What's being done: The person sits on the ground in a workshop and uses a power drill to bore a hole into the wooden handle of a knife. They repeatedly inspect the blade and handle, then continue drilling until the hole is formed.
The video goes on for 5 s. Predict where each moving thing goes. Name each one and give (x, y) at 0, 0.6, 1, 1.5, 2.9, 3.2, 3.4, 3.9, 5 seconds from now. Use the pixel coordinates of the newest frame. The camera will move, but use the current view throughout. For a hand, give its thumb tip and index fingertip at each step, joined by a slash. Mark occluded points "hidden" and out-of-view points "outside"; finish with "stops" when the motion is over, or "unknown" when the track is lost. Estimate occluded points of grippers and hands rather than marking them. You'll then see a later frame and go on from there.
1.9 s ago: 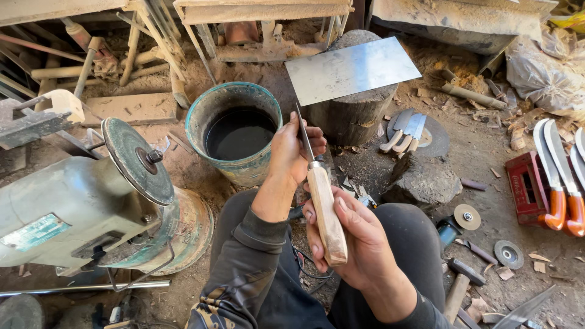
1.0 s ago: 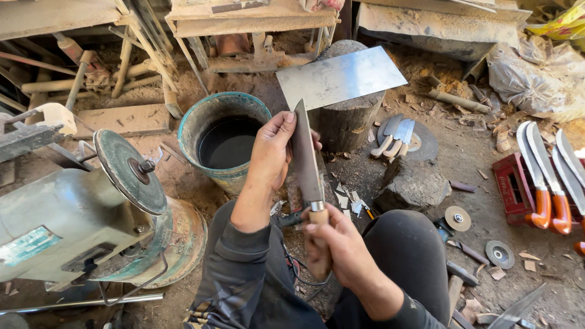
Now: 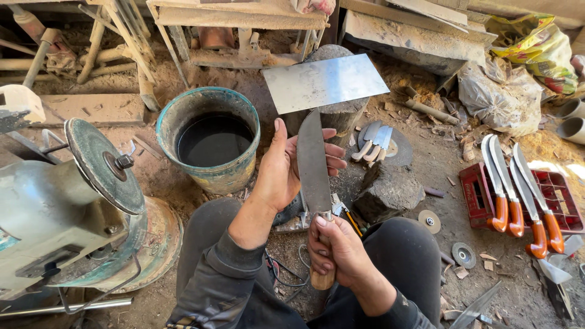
knife with pale wooden handle: (316, 187) (314, 190) (300, 208) outside (489, 73) (461, 95) (428, 106) (389, 123) (384, 109)
left hand: (276, 120)/(333, 132) (278, 132)/(305, 136) (292, 147)/(296, 150) (288, 260)/(293, 207) (319, 137)/(331, 132) (307, 134)/(304, 121) (305, 145)/(297, 131) (287, 177)/(272, 164) (293, 205)/(286, 212)
right hand: (320, 217)/(318, 235) (331, 213)/(315, 232) (321, 220)/(312, 238) (328, 250)/(298, 277) (360, 241)/(371, 228) (464, 149)/(449, 154) (426, 144)/(423, 149) (371, 154)/(378, 154) (368, 160)/(373, 162)

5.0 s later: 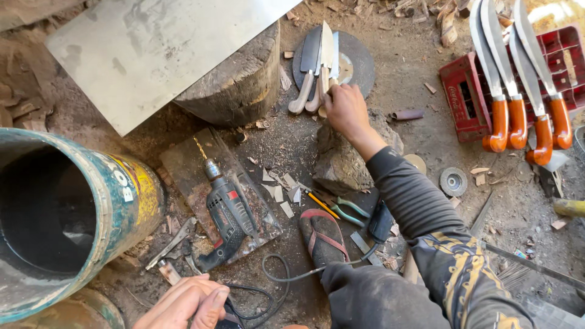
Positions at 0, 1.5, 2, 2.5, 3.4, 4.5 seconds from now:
knife with pale wooden handle: (325, 64) (238, 187) (243, 194) (342, 62) (333, 98) (333, 98)
loose wooden knife handle with metal ferrule: (170, 272) (170, 272) (170, 272) (170, 272) (170, 272) (205, 264)
left hand: (224, 287)/(219, 294) (128, 120)/(212, 104) (167, 120)/(222, 128) (169, 189)/(171, 152) (114, 291)/(138, 292) (201, 257)/(187, 255)
right hand: (325, 98)/(333, 97) (267, 211)/(266, 219) (265, 219)/(259, 223) (332, 72)/(326, 67) (265, 227)/(274, 205) (336, 224)/(341, 216)

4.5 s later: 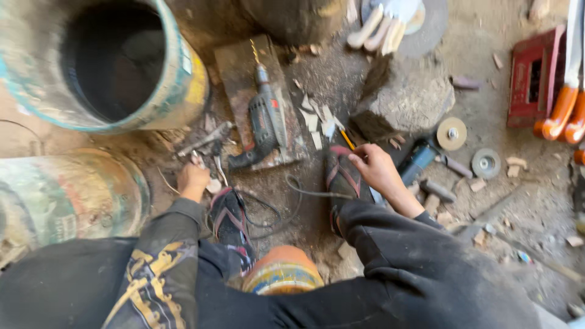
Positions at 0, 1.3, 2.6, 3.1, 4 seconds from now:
grey power drill with red label: (266, 122) (271, 102) (252, 223) (289, 168) (181, 194)
loose wooden knife handle with metal ferrule: (208, 180) (68, 187) outside outside outside
left hand: (206, 173)/(193, 168) (53, 112)/(103, 104) outside outside outside
right hand: (349, 159)/(355, 155) (266, 115)/(266, 123) (261, 288)/(261, 263) (306, 235)/(300, 223) (244, 234)/(234, 246)

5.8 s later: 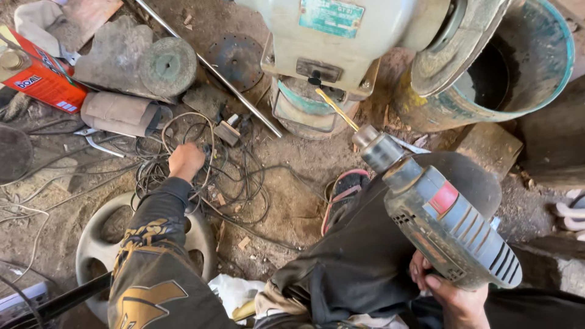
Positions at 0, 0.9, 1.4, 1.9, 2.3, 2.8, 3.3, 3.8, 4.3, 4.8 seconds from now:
grey power drill with red label: (444, 219) (434, 225) (433, 241) (432, 232) (442, 235) (434, 233) (412, 236) (404, 233) (395, 238) (415, 239)
loose wooden knife handle with metal ferrule: hidden hidden hidden (214, 119) (196, 175) hidden hidden hidden (222, 196) (348, 203)
dark scrap of sandpaper: (205, 100) (205, 100) (205, 100) (229, 85) (204, 58) outside stops
left hand: (199, 150)/(193, 153) (209, 146)/(198, 153) (230, 115)/(227, 111) (214, 80)/(216, 84) (208, 131)/(199, 134) (204, 154)/(200, 156) (209, 154)/(205, 155) (211, 155)/(199, 159) (231, 159)/(226, 161) (356, 176)/(360, 172)
right hand: (430, 286)/(429, 264) (422, 284)/(424, 263) (421, 293)/(425, 257) (418, 284)/(421, 244) (428, 290)/(427, 258) (421, 288)/(425, 263) (411, 291)/(410, 268) (412, 293)/(411, 264) (413, 300)/(407, 279) (425, 302)/(423, 275)

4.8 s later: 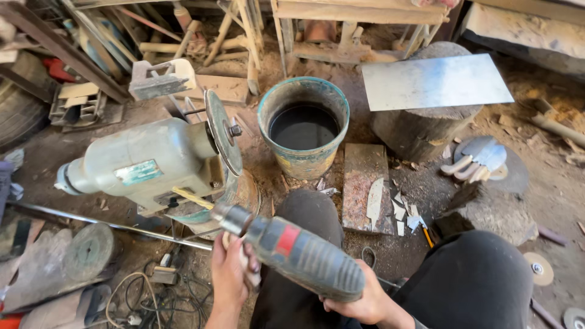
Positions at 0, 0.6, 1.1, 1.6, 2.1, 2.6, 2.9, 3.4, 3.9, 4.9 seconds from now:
grey power drill with red label: (300, 256) (402, 232) (391, 232) (388, 225) (386, 228) (385, 227) (380, 229) (382, 231) (384, 226) (390, 226)
loose wooden knife handle with metal ferrule: (245, 260) (308, 99) (309, 93) (310, 93) (312, 90) (311, 92) (315, 93) (318, 93) stops
left hand: (237, 236)/(242, 230) (292, 75)/(309, 81) (290, 74)/(313, 75) (288, 73)/(312, 70) (290, 69)/(312, 65) (290, 72)/(310, 69) (292, 73)/(312, 74) (300, 72)/(320, 72) (300, 73)/(321, 72) (293, 73)/(316, 72)
right hand: (332, 302)/(322, 280) (399, 271)/(406, 248) (397, 285)/(398, 263) (392, 279)/(395, 268) (395, 281)/(398, 269) (397, 284)/(400, 263) (392, 281)/(401, 256) (394, 286)/(401, 258) (395, 283)/(398, 260) (396, 280)/(400, 263)

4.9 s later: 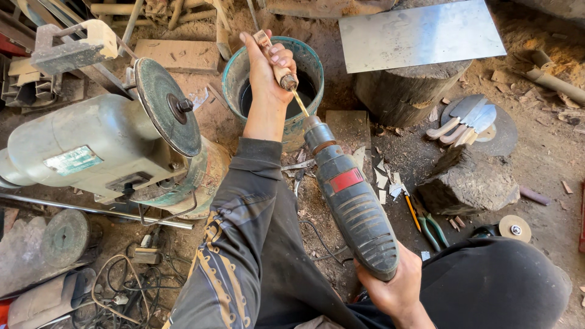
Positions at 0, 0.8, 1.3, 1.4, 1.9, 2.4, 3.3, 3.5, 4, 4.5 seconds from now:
grey power drill with red label: (354, 205) (350, 207) (348, 206) (347, 205) (350, 203) (359, 213) (351, 213) (352, 213) (348, 214) (347, 215)
loose wooden knife handle with metal ferrule: (276, 61) (278, 63) (282, 63) (282, 63) (283, 65) (267, 69) (278, 72) (280, 71) (283, 70) (285, 71)
left hand: (241, 37)/(269, 33) (250, 33)/(273, 37) (256, 30)/(278, 36) (258, 30)/(280, 37) (257, 34)/(280, 40) (254, 45)/(258, 54) (259, 36)/(269, 45) (262, 36)/(271, 47) (267, 32)/(277, 40) (270, 28)/(280, 38)
right hand: (358, 261)/(363, 244) (362, 263)/(368, 238) (358, 262)/(366, 236) (359, 261)/(366, 235) (360, 260)/(367, 235) (366, 270)/(371, 248) (367, 271)/(371, 243) (363, 271)/(372, 242) (359, 274)/(371, 239) (359, 273)/(369, 241)

